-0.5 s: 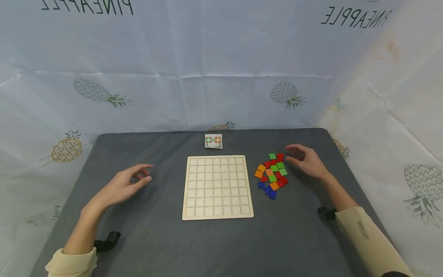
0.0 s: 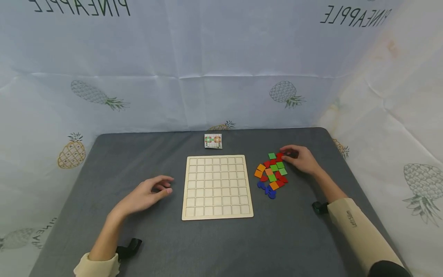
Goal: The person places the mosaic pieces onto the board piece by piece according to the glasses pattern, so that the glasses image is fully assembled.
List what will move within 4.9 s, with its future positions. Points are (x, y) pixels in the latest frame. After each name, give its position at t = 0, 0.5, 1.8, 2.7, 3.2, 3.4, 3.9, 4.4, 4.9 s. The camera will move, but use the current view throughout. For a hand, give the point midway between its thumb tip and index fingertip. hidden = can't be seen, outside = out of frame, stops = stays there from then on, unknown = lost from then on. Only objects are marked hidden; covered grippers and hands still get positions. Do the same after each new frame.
red quarter-circle tile: (280, 155) (280, 154) (283, 152) (262, 152) (246, 159) (243, 162) (240, 166) stops
left hand: (171, 186) (182, 191) (184, 198) stops
right hand: (283, 155) (284, 153) (285, 154) (262, 156) (246, 163) (243, 166) (239, 170) (240, 169) (250, 168)

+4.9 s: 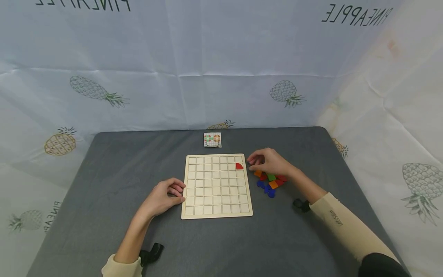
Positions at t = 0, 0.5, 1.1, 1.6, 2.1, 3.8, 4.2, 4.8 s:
orange square tile: (258, 174) (258, 172) (257, 171) (256, 169) (255, 169) (232, 166) stops
right hand: (249, 167) (256, 174) (257, 172) (257, 172) (256, 171) (231, 167) (233, 167) (244, 163)

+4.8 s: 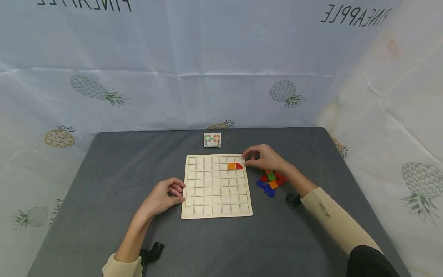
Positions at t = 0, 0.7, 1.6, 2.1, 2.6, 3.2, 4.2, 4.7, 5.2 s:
red quarter-circle tile: hidden (266, 161) (267, 161) (267, 161) (266, 160) (262, 158) (239, 159) (235, 158) (230, 161)
right hand: (244, 162) (262, 164) (266, 164) (266, 164) (265, 164) (261, 162) (237, 163) (232, 161) (229, 161)

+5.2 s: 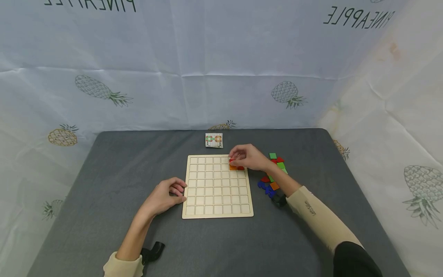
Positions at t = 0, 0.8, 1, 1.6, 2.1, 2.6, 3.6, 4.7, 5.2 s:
red quarter-circle tile: (232, 162) (225, 167) stops
orange square tile: (261, 166) (261, 166) (261, 166) (261, 166) (261, 166) (261, 166) (260, 166) (250, 163) (232, 171)
right hand: (230, 162) (224, 166) (225, 167) (227, 167) (238, 164) (253, 167) (261, 169) (249, 167) (231, 173)

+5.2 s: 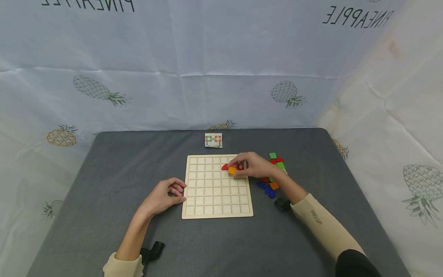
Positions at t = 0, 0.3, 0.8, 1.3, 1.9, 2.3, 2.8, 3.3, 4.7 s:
right hand: (231, 173) (225, 176) (224, 177) (225, 176) (239, 172) (255, 176) (265, 180) (265, 182) (264, 178)

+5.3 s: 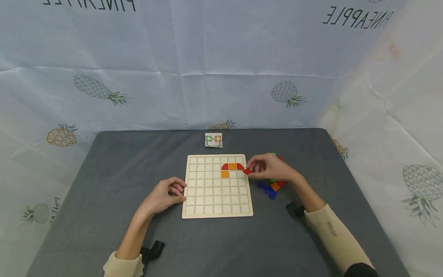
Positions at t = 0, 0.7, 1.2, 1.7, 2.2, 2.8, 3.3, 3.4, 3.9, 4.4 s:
red quarter-circle tile: (247, 172) (228, 177) (226, 181) stops
right hand: (248, 175) (229, 182) (226, 186) (227, 185) (237, 179) (255, 172) (271, 175) (273, 177) (278, 188) (278, 189)

